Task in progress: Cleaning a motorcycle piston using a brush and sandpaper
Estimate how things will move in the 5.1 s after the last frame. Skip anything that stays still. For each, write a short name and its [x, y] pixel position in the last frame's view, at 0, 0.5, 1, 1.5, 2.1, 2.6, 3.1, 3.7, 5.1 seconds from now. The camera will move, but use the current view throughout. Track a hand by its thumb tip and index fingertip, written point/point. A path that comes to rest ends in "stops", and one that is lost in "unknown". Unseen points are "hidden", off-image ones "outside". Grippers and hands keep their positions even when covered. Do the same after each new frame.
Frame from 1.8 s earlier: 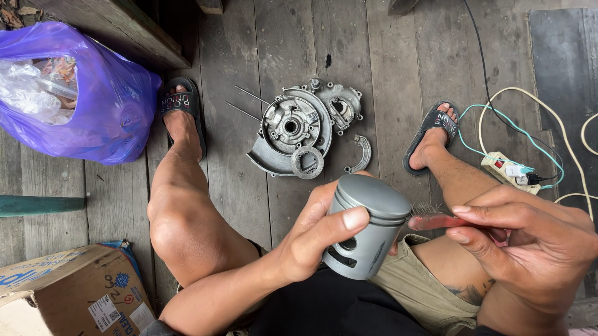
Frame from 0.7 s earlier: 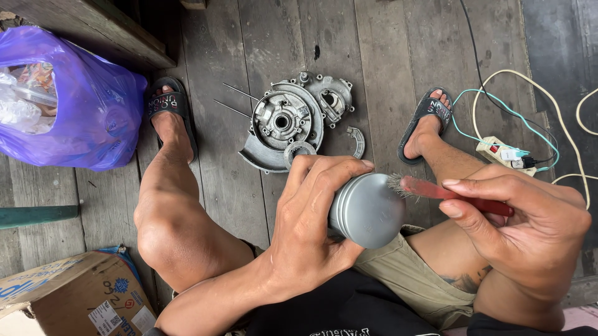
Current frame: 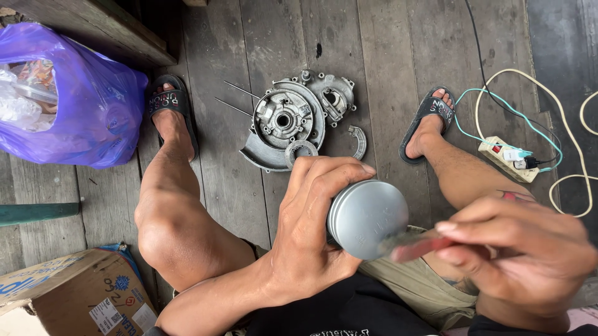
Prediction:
gray metal piston: [365, 219] [366, 219] [363, 219] [347, 211] [363, 209] [360, 209] [345, 233] [361, 217] [346, 250]
red-handled wire brush: [441, 243] [443, 231] [441, 199] [438, 202] [443, 222] [438, 221] [447, 202] [446, 222] [447, 215]
left hand: [377, 229]/[365, 172] [380, 236]/[368, 173] [394, 250]/[371, 173] [387, 250]/[357, 164] [390, 242]/[366, 177] [388, 244]/[369, 170] [353, 260]/[385, 197] [389, 253]/[384, 196] [354, 290]/[391, 210]
right hand: [439, 249]/[449, 229] [431, 240]/[446, 218] [429, 210]/[442, 194] [424, 215]/[437, 195] [435, 233]/[454, 212] [430, 233]/[449, 214] [441, 220]/[457, 198] [441, 237]/[454, 214] [435, 231]/[448, 206]

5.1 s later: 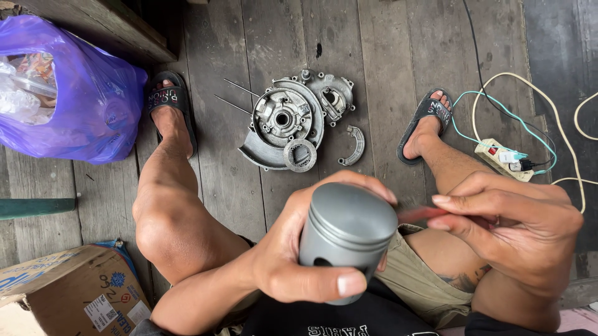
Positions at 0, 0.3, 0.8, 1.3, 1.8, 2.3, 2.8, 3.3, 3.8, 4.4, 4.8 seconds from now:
gray metal piston: [346, 242] [342, 230] [363, 207] [357, 224] [345, 231] [349, 240] [348, 205] [357, 187] [367, 193] [348, 228] [341, 234]
red-handled wire brush: [443, 212] [456, 207] [429, 216] [441, 213] [443, 213] [442, 202] [439, 208] [404, 209] [396, 214] [435, 217] [435, 214]
left hand: [354, 281]/[390, 203] [353, 259]/[380, 183] [384, 237]/[367, 173] [375, 252]/[386, 190] [349, 257]/[388, 200] [354, 269]/[393, 200] [373, 237]/[354, 162] [372, 213]/[333, 139] [390, 219]/[350, 147] [360, 263]/[387, 189] [344, 264]/[390, 192]
right hand: [431, 227]/[444, 203] [450, 222]/[459, 200] [420, 232]/[430, 210] [428, 232]/[441, 211] [432, 230]/[442, 206] [420, 214]/[429, 192] [432, 224]/[444, 203] [398, 216]/[413, 204] [390, 223]/[405, 209] [425, 226]/[436, 208] [422, 225]/[438, 209]

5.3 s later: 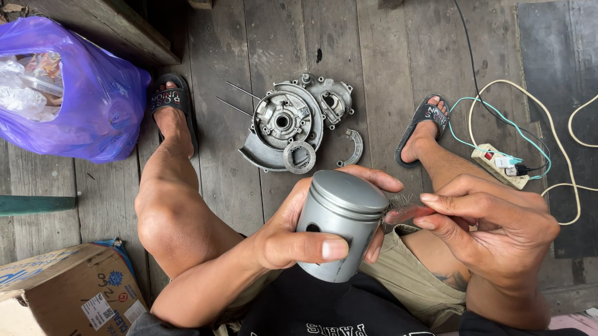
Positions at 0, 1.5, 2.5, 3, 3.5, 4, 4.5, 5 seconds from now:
gray metal piston: [339, 225] [355, 190] [347, 221] [334, 227] [360, 213] [366, 210] [349, 224] [332, 238]
red-handled wire brush: [430, 210] [416, 204] [431, 213] [446, 212] [434, 223] [423, 222] [435, 213] [436, 213]
left hand: [334, 252]/[393, 188] [371, 211]/[334, 136] [361, 250]/[387, 174] [326, 249]/[397, 175] [379, 251]/[381, 163] [385, 248]/[390, 171] [349, 244]/[398, 180] [317, 268]/[401, 181]
right hand: [417, 224]/[432, 207] [407, 214]/[420, 199] [422, 224]/[433, 207] [438, 222]/[449, 204] [427, 234]/[437, 215] [412, 229]/[427, 216] [424, 225]/[441, 208] [427, 223]/[439, 207]

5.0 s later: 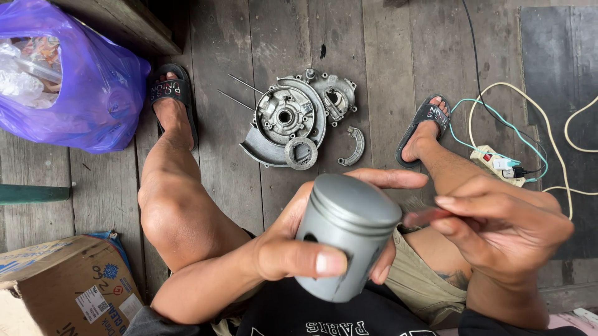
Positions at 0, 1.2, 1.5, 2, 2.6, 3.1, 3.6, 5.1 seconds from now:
gray metal piston: [345, 236] [364, 191] [354, 208] [347, 208] [364, 187] [345, 228] [364, 210] [361, 229]
red-handled wire brush: [445, 214] [427, 203] [439, 205] [444, 203] [423, 203] [439, 190] [443, 215] [451, 225]
left hand: [333, 266]/[414, 180] [383, 223]/[370, 144] [370, 241]/[392, 164] [362, 241]/[386, 152] [376, 212]/[345, 127] [341, 257]/[405, 164] [385, 249]/[384, 146] [376, 265]/[401, 176]
right hand: [436, 224]/[448, 208] [412, 210]/[428, 195] [423, 213]/[438, 196] [434, 214]/[445, 195] [409, 211]/[423, 194] [421, 198]/[437, 177] [434, 224]/[449, 208] [439, 232]/[453, 223]

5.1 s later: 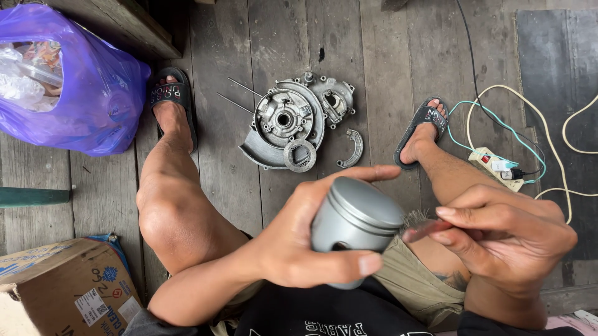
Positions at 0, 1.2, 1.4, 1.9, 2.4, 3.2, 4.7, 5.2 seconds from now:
gray metal piston: [354, 229] [356, 202] [351, 208] [351, 203] [350, 205] [354, 207] [353, 204] [357, 206]
red-handled wire brush: [446, 224] [442, 205] [433, 216] [398, 244] [430, 207] [444, 196] [407, 233] [447, 202]
left hand: [368, 265]/[394, 175] [377, 229]/[385, 157] [366, 216]/[387, 164] [346, 180]/[395, 178] [348, 180]/[394, 176] [351, 183]/[396, 178] [350, 184]/[392, 174] [358, 188]/[396, 174]
right hand: [434, 232]/[448, 222] [434, 211]/[447, 198] [422, 224]/[437, 210] [398, 252]/[402, 236] [416, 212]/[426, 201] [427, 208]/[446, 191] [407, 238]/[411, 229] [435, 208]/[446, 198]

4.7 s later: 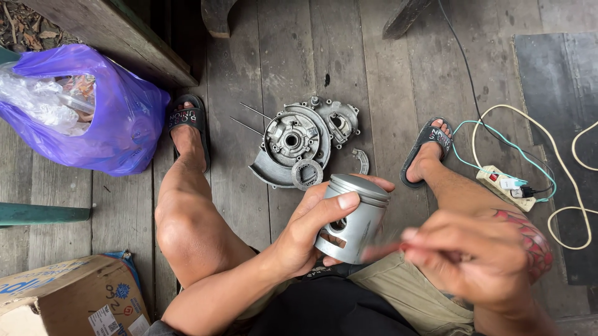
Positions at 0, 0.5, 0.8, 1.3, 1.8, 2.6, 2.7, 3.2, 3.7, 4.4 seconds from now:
red-handled wire brush: [406, 246] [443, 217] [439, 217] [403, 258] [405, 244] [436, 215] [407, 244] [437, 212] [399, 255] [431, 208]
right hand: [406, 251]/[409, 243] [432, 223]/[442, 213] [430, 224]/[440, 212] [404, 270]/[410, 256] [403, 253]/[405, 241] [427, 220]/[434, 211] [403, 250]/[404, 237] [426, 219]/[433, 207] [399, 264]/[399, 255] [422, 216]/[423, 211]

